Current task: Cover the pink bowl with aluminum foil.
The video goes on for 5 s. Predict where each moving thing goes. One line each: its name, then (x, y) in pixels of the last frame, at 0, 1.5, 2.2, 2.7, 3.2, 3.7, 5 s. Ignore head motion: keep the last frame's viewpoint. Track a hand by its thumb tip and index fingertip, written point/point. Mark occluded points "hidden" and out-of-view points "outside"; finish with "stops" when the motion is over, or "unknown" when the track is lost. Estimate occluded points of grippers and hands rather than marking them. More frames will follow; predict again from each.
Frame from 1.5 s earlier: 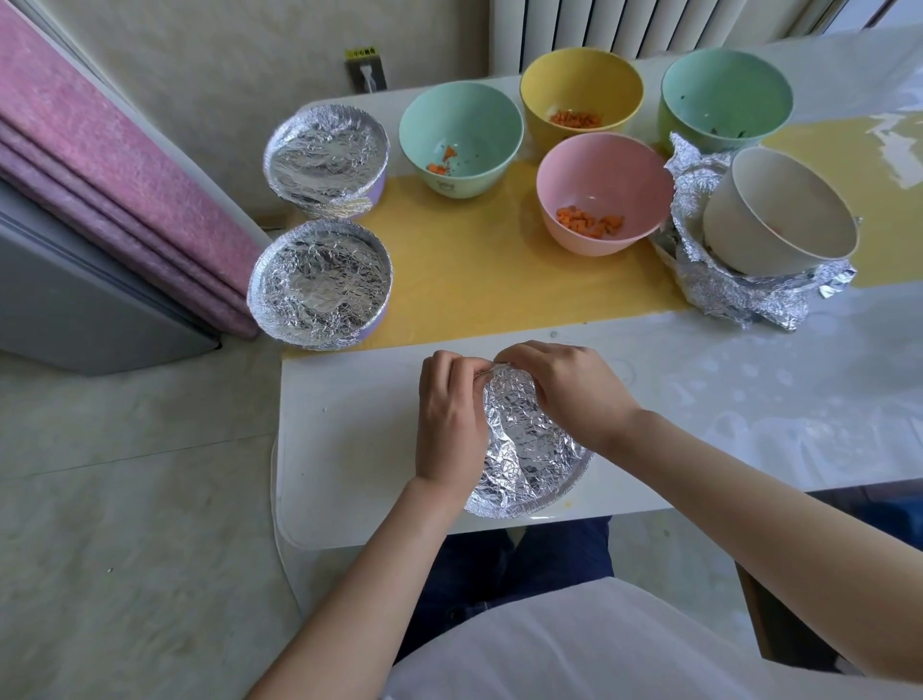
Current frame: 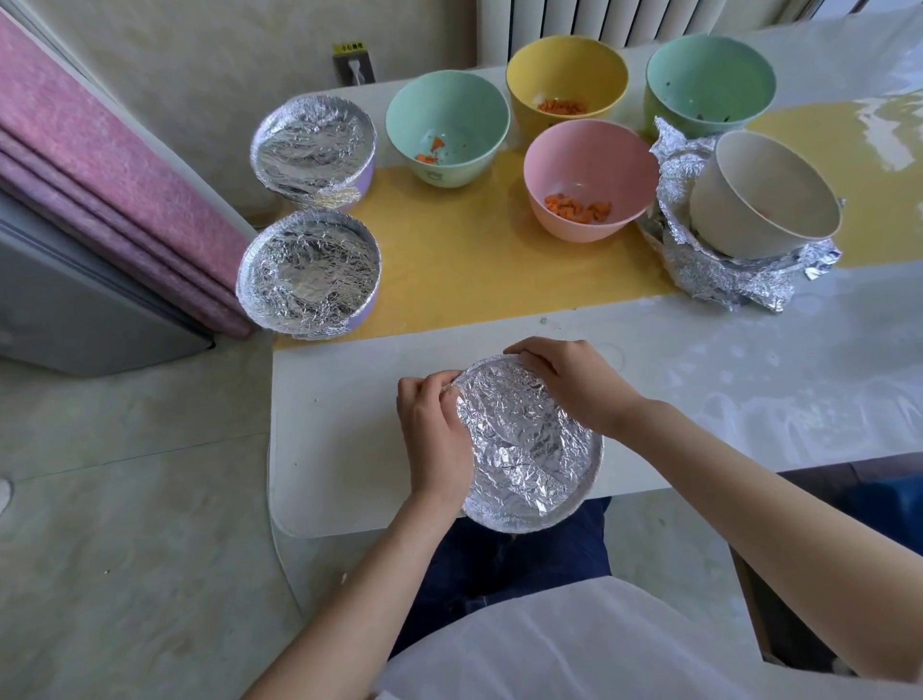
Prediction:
left hand: (446, 387)/(458, 373) (469, 371)/(480, 365) (471, 378)/(469, 379) (480, 375)/(486, 361) (475, 381)/(492, 364) (475, 378)/(482, 379) (470, 380)/(481, 358)
right hand: (521, 351)/(506, 348) (521, 356)/(505, 353) (509, 364)/(496, 364) (530, 364)/(512, 362) (523, 360)/(502, 359) (528, 362)/(504, 356) (537, 361)/(513, 356)

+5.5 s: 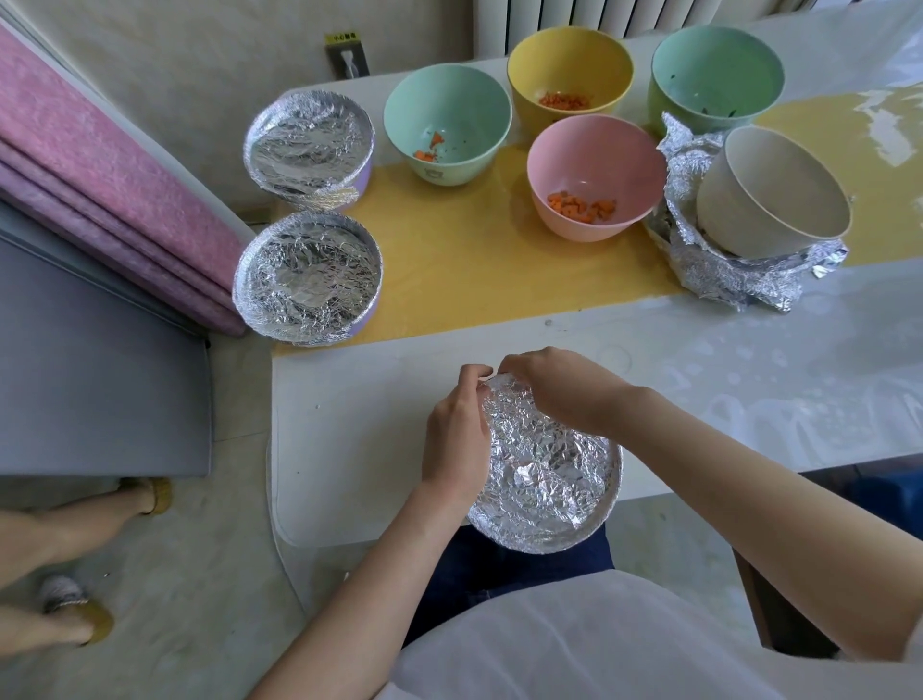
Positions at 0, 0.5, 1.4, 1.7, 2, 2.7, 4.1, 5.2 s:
foil-covered bowl: (541, 463) (538, 451) (512, 411) (514, 415) (515, 414) (524, 422) stops
left hand: (469, 402)/(484, 372) (460, 396)/(465, 372) (456, 371)/(481, 332) (463, 374)/(494, 339) (467, 370)/(497, 341) (506, 372)/(513, 363) (496, 373)/(497, 374) (483, 368)/(485, 373)
right hand: (545, 371)/(498, 363) (543, 361)/(530, 362) (538, 342)/(521, 328) (552, 359)/(513, 336) (527, 354)/(514, 317) (553, 368)/(525, 353) (553, 373)/(511, 346) (542, 361)/(514, 337)

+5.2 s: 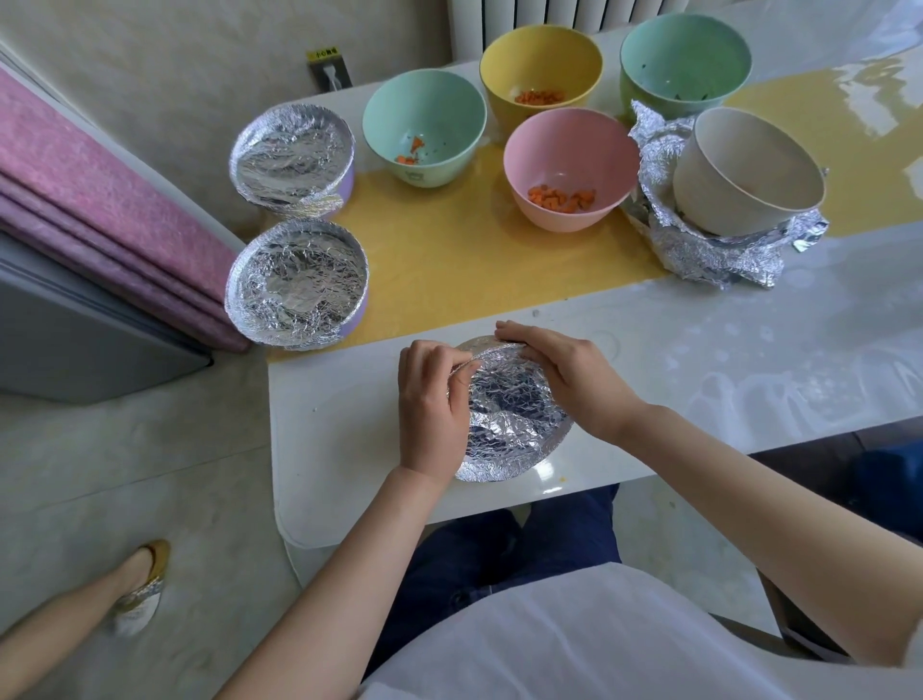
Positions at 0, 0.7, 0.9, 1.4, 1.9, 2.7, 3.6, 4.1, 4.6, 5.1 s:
foil-covered bowl: (505, 410) (514, 427) (509, 424) (509, 426) (511, 428) (507, 427) (500, 431) (491, 401) stops
left hand: (467, 357)/(469, 362) (446, 372)/(446, 379) (435, 375)/(436, 385) (447, 357)/(463, 354) (446, 361)/(461, 342) (438, 369)/(451, 356) (423, 380)/(435, 360) (408, 380)/(416, 355) (411, 382)/(421, 343) (440, 361)/(434, 335)
right hand: (526, 348)/(497, 327) (508, 336)/(493, 335) (517, 335)/(503, 339) (508, 337)/(487, 338) (515, 344)/(492, 347) (511, 336)/(500, 329) (497, 344)/(484, 345) (513, 324)/(500, 316) (509, 325)/(495, 330) (456, 337)/(466, 327)

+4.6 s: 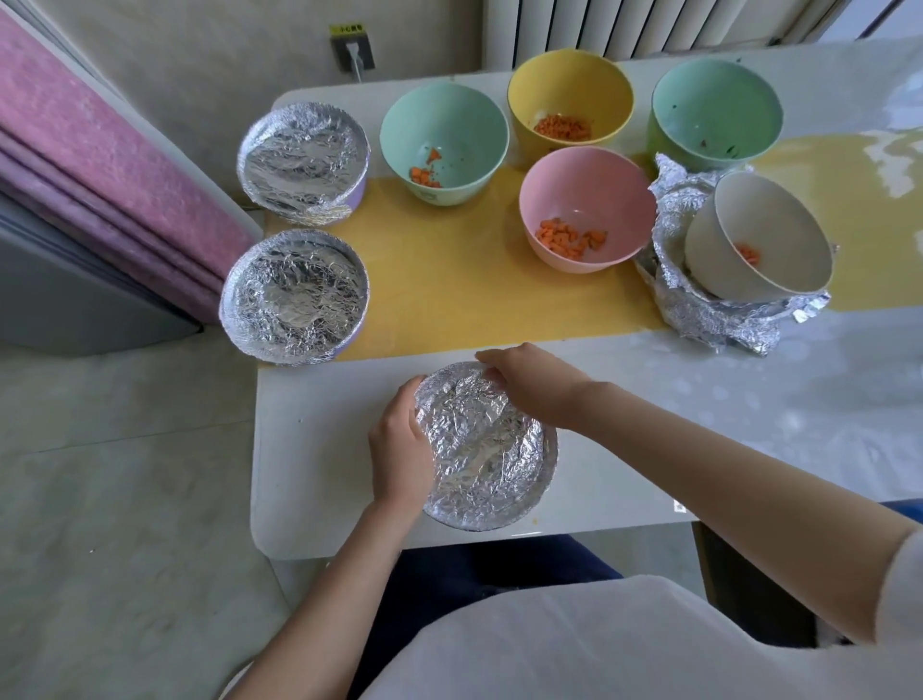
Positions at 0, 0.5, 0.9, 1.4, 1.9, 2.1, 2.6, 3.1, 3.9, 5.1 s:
foil-covered bowl: (480, 446) (481, 448) (479, 446) (485, 444) (483, 438) (482, 435) (475, 409) (470, 342) (459, 283) (459, 283)
cream bowl: (759, 237) (759, 237) (759, 237) (759, 237) (759, 237) (759, 237) (759, 237) (759, 237) (759, 237) (790, 231)
aluminum foil sheet: (674, 221) (674, 221) (674, 221) (674, 221) (674, 221) (674, 221) (674, 221) (674, 221) (674, 221) (689, 204)
left hand: (399, 413)/(415, 374) (431, 397)/(427, 369) (406, 397)/(414, 384) (409, 400)/(418, 378) (399, 411)/(407, 391) (398, 415)/(402, 395) (390, 405)/(390, 390) (386, 349)/(378, 331) (410, 320)/(413, 293) (681, 237)/(667, 260)
right hand: (504, 367)/(489, 368) (449, 375)/(460, 361) (445, 360)/(432, 364) (491, 360)/(469, 356) (521, 364)/(500, 358) (524, 370)/(502, 372) (530, 352)/(508, 352) (543, 315)/(528, 332) (568, 262)/(562, 241) (756, 289)/(756, 286)

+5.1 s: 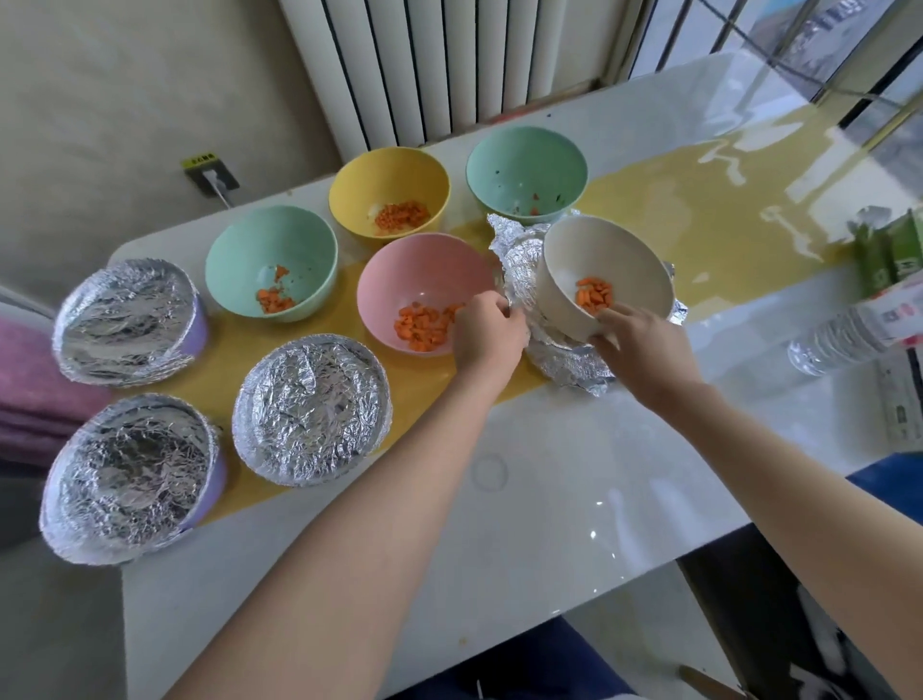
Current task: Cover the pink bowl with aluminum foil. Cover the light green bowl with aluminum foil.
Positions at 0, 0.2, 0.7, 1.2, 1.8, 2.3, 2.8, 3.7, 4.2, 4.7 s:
pink bowl: (424, 293) (424, 293) (424, 293) (423, 294) (422, 295) (453, 343) (473, 434) (472, 529) stops
cream bowl: (604, 279) (615, 267) (607, 279) (604, 303) stops
aluminum foil sheet: (521, 267) (535, 255) (500, 234) (445, 236) (493, 178) (518, 186) (488, 260) (476, 429) (482, 442) (476, 441)
left hand: (517, 304)/(510, 330) (524, 274)/(526, 292) (453, 224)/(459, 239) (400, 241)/(407, 255) (434, 346)/(433, 331) (451, 421)/(463, 417) (473, 514)/(477, 522) (384, 418)/(399, 420) (425, 437)/(415, 473) (421, 457)/(400, 494)
right hand: (602, 334)/(602, 330) (619, 325)/(617, 328) (602, 331)/(603, 323) (446, 325)/(458, 295) (541, 230)/(552, 243) (555, 236)/(573, 256) (540, 296)/(561, 306) (533, 373)/(544, 404) (542, 381)/(554, 414) (541, 391)/(549, 403)

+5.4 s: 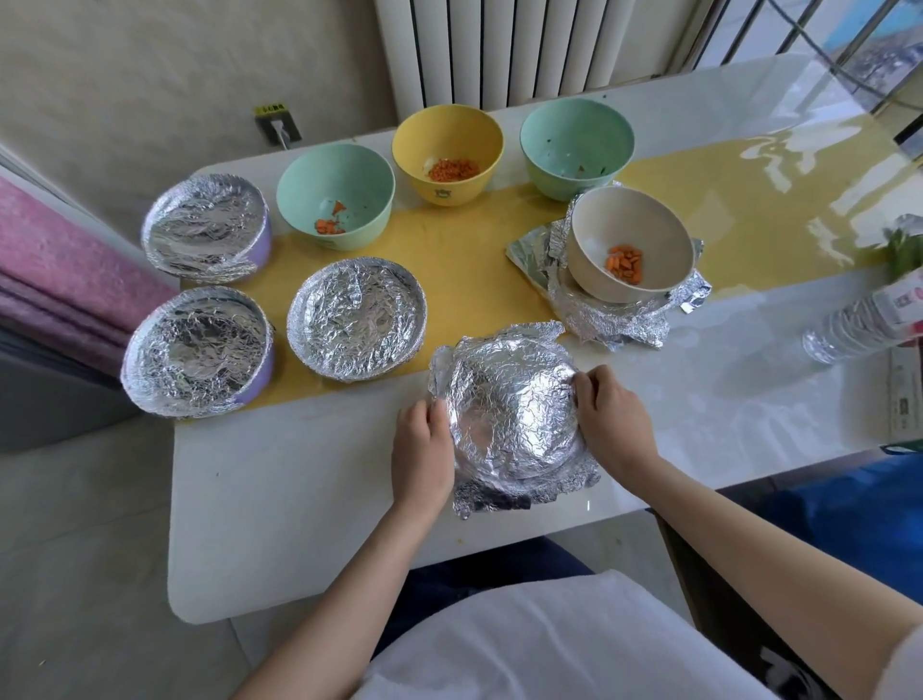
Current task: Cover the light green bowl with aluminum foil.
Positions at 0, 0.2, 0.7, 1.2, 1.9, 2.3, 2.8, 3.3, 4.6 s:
left hand: (437, 397)/(443, 427) (432, 404)/(437, 427) (548, 431)/(525, 376) (538, 422)/(523, 375) (436, 356)/(437, 375) (467, 424)/(445, 439) (475, 431)/(452, 430) (462, 369)/(440, 350) (435, 401)/(411, 427)
right hand: (578, 373)/(584, 396) (578, 381)/(585, 398) (581, 383)/(588, 398) (585, 387)/(589, 398) (584, 379)/(592, 393) (586, 381)/(597, 389) (505, 347)/(523, 321) (577, 389)/(587, 396) (574, 366)/(590, 370)

